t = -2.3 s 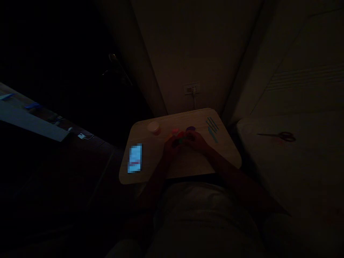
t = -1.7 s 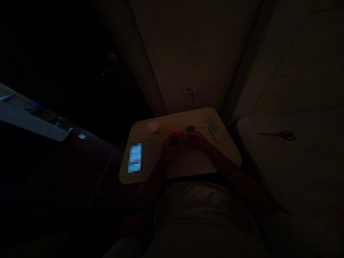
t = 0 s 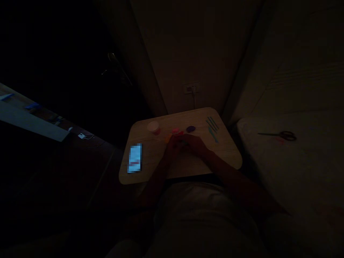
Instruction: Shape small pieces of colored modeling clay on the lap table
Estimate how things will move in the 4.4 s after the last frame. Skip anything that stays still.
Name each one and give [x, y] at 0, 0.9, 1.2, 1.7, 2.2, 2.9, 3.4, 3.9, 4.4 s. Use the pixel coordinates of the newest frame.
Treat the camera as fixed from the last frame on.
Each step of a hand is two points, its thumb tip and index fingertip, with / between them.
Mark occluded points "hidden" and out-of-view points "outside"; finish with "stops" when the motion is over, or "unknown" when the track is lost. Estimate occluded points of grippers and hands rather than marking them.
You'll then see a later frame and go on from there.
left hand: [184, 143]/[180, 136] [164, 138]/[163, 139] [171, 141]/[168, 135] [165, 140]/[167, 136] [170, 139]/[171, 135] [177, 143]/[180, 139] [177, 143]/[180, 139] [174, 136]/[177, 135] [176, 125]/[176, 125]
right hand: [182, 144]/[177, 139] [199, 126]/[197, 128] [197, 131]/[197, 127] [201, 135]/[196, 131] [199, 136]/[196, 129] [200, 135]/[197, 128] [199, 134]/[196, 129] [200, 131]/[197, 128] [200, 131]/[198, 128]

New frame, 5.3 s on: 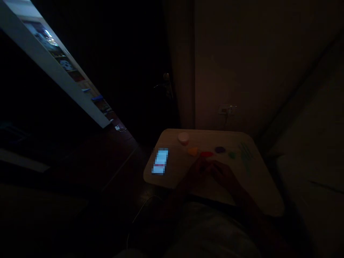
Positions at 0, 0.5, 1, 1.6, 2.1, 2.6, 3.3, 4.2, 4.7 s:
pink clay piece: [207, 157] [209, 170] [208, 167] [207, 168] [207, 168] [209, 168] [210, 168] stops
left hand: [213, 169]/[210, 164] [215, 173]/[211, 169] [211, 169]/[210, 164] [211, 168]/[209, 171] [211, 168]/[210, 172] [211, 169]/[211, 174] [210, 168]/[210, 166] [213, 170]/[212, 176] [209, 167]/[208, 175]
right hand: [210, 166]/[207, 168] [211, 167]/[210, 169] [209, 168]/[208, 167] [210, 168]/[207, 172] [209, 168]/[207, 172] [211, 169]/[212, 175] [209, 170]/[208, 172] [211, 169]/[214, 178] [212, 167]/[215, 177]

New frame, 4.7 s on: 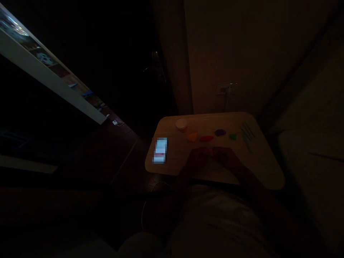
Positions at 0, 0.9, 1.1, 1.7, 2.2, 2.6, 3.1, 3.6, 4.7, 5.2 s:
left hand: [209, 151]/[208, 158] [210, 151]/[209, 149] [211, 152]/[212, 147] [210, 152]/[209, 151] [212, 154]/[212, 154] [211, 153]/[209, 159] [213, 154]/[210, 158] [208, 151]/[207, 159] [214, 155]/[208, 154] [214, 155]/[209, 155]
right hand: [212, 151]/[215, 160] [208, 153]/[209, 155] [209, 154]/[208, 149] [208, 155]/[209, 157] [210, 154]/[209, 160] [209, 158]/[209, 161] [210, 155]/[210, 160] [209, 154]/[209, 160] [209, 154]/[208, 153] [210, 154]/[210, 157]

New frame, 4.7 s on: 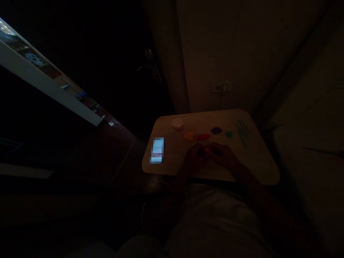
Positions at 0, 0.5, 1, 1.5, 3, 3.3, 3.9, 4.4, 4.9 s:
left hand: [211, 154]/[205, 152] [211, 153]/[206, 154] [212, 157]/[212, 147] [209, 154]/[206, 149] [207, 151]/[206, 155] [206, 150]/[205, 150] [210, 155]/[207, 150] [209, 156]/[208, 151] [205, 154]/[205, 156]
right hand: [206, 152]/[205, 151] [207, 152]/[207, 155] [208, 151]/[206, 155] [206, 152]/[203, 155] [205, 154]/[203, 155] [205, 152]/[205, 156] [208, 148]/[208, 156] [206, 151]/[203, 156] [204, 154]/[205, 159]

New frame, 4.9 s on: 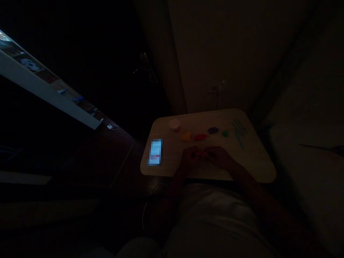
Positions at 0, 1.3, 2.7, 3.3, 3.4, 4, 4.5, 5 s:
left hand: [203, 154]/[202, 156] [206, 155]/[205, 148] [206, 155]/[204, 150] [206, 153]/[204, 150] [204, 151]/[203, 150] [205, 152]/[202, 156] [203, 150]/[202, 155] [205, 151]/[205, 157]
right hand: [201, 155]/[203, 159] [206, 148]/[204, 154] [203, 153]/[204, 158] [203, 151]/[202, 155] [203, 151]/[202, 154] [201, 156]/[204, 160] stops

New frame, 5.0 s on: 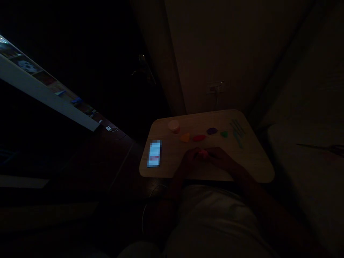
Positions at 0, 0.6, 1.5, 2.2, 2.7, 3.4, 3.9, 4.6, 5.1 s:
left hand: [204, 152]/[204, 158] [203, 153]/[207, 158] [206, 155]/[202, 154] [208, 160]/[208, 150] [204, 154]/[203, 155] [204, 153]/[201, 158] [200, 150]/[202, 156] [207, 155]/[201, 156] [207, 155]/[201, 157]
right hand: [201, 157]/[202, 159] [202, 155]/[208, 162] [202, 155]/[202, 158] [204, 152]/[204, 159] [201, 157]/[200, 159] [201, 156]/[201, 162] [202, 154]/[202, 158] [205, 150]/[200, 153] [204, 153]/[204, 158]

